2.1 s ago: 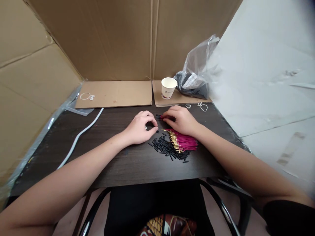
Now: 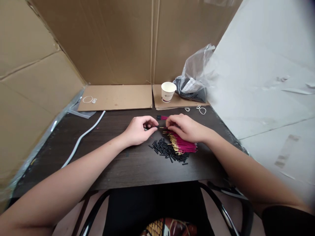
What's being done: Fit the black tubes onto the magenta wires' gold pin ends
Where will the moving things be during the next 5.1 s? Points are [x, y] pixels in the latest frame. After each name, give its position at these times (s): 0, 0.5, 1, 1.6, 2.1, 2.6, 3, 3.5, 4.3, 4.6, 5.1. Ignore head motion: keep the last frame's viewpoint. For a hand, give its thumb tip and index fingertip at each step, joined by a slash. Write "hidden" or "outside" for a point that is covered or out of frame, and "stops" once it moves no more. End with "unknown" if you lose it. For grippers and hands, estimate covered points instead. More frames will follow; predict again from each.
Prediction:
magenta wire with gold pin: [166, 128] [167, 127] [166, 128] [164, 129] [163, 129] [163, 127] [165, 120] stops
small black tube: [157, 127] [159, 128] [160, 128] [160, 129] [161, 129] [160, 128] [158, 119] stops
right hand: [169, 127]/[170, 130] [170, 127]/[168, 129] [170, 128]/[168, 130] [167, 128]/[165, 131] [165, 128]/[164, 131] [167, 127]/[164, 129] [169, 122]/[167, 125] [166, 122]/[166, 121] [171, 131]/[172, 131] [170, 132]/[172, 133] [170, 126]/[168, 127]

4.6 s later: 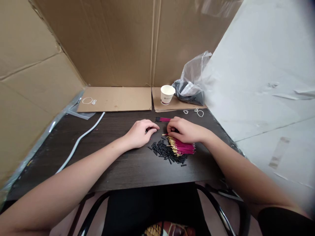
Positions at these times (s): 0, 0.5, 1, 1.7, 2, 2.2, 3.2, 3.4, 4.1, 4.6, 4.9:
magenta wire with gold pin: [168, 134] [167, 128] [164, 128] [162, 128] [161, 127] [161, 127] [163, 127] [163, 128] [163, 126] [164, 122] [163, 122]
small black tube: [157, 129] [158, 129] [158, 129] [158, 128] [158, 127] [158, 128] [158, 128] [158, 129] [158, 127] [158, 123] [158, 122]
left hand: [155, 129]/[160, 131] [157, 129]/[158, 130] [157, 129]/[159, 130] [158, 130]/[159, 130] [158, 129]/[159, 130] [158, 130]/[159, 130] [157, 129]/[160, 130] [158, 129]/[159, 130] [158, 130]/[158, 121] [155, 130]/[156, 129] [157, 132]/[158, 130]
right hand: [170, 134]/[171, 135] [169, 128]/[168, 129] [167, 127]/[164, 130] [166, 127]/[161, 129] [164, 127]/[160, 128] [164, 127]/[161, 128] [166, 127]/[166, 130] [165, 127]/[167, 131] [167, 126]/[167, 128] [168, 122]/[168, 123] [169, 122]/[168, 123]

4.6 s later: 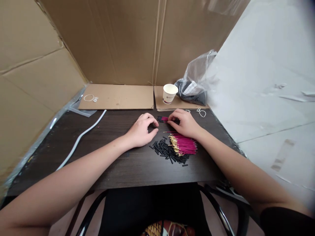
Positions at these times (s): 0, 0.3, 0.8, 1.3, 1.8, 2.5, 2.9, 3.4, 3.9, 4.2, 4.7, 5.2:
magenta wire with gold pin: [169, 132] [169, 132] [169, 132] [169, 132] [169, 130] [168, 124] [167, 125] [167, 125] [166, 126] stops
small black tube: hidden hidden hidden hidden [164, 137] [158, 123] [158, 124] stops
left hand: [157, 129]/[157, 128] [159, 131]/[160, 129] [159, 131]/[159, 129] [157, 131]/[158, 129] [164, 137]/[165, 138] [156, 123]/[155, 126] [157, 124]/[156, 127] stops
right hand: [169, 121]/[169, 122] [171, 121]/[169, 122] [168, 120]/[168, 122] [172, 127]/[174, 128] [171, 128]/[172, 131] [171, 123]/[169, 125] [170, 124]/[168, 126] [171, 124]/[168, 126] [169, 124]/[166, 127] [168, 125]/[164, 128] stops

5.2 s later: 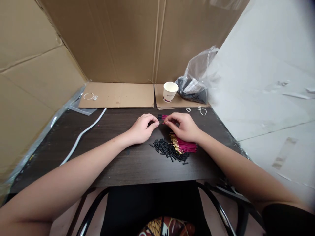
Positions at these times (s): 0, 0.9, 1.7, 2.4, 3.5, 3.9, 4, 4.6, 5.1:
magenta wire with gold pin: hidden hidden hidden hidden [172, 132] [171, 130] [171, 130] [170, 130] [171, 119]
left hand: [158, 123]/[157, 126] [159, 124]/[158, 125] [159, 123]/[158, 126] [157, 125]/[157, 121] [164, 140]/[165, 141] [164, 139]/[162, 140] [163, 140]/[161, 141] [165, 138]/[162, 139] [163, 136]/[161, 138]
right hand: [166, 122]/[165, 125] [167, 121]/[165, 123] [166, 122]/[165, 124] [170, 122]/[170, 123] [175, 131]/[175, 134] [172, 130]/[174, 133] [172, 131]/[174, 133] [172, 128]/[174, 131] [175, 119]/[168, 122]

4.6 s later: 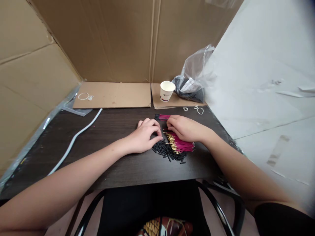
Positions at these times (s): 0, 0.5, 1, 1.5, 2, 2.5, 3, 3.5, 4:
magenta wire with gold pin: [168, 129] [168, 119] [167, 122] [166, 122] [169, 121] [186, 116] [182, 114] [182, 112] [179, 114]
small black tube: [162, 138] [161, 136] [159, 135] [156, 126] [158, 125] [158, 127] stops
left hand: [162, 138]/[159, 138] [160, 136]/[158, 137] [159, 135]/[158, 136] [156, 124]/[155, 127] [156, 126]/[160, 126] [155, 128]/[159, 128] stops
right hand: [170, 127]/[172, 130] [172, 118]/[166, 121] [168, 122]/[165, 124] [168, 122]/[165, 123] [171, 122]/[170, 119] [186, 117]/[187, 117] [180, 115]/[179, 112] [181, 113]/[182, 113] [179, 115]/[180, 116]

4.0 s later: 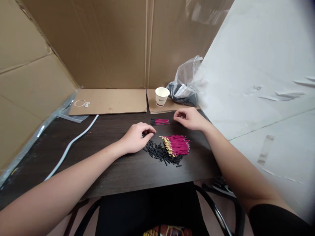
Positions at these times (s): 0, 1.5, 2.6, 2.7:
magenta wire with gold pin: [174, 119] [164, 125] [162, 132] [161, 133]
right hand: [174, 119]/[175, 121] [164, 127]/[165, 127] [162, 134]/[163, 135] [161, 134]/[162, 136]

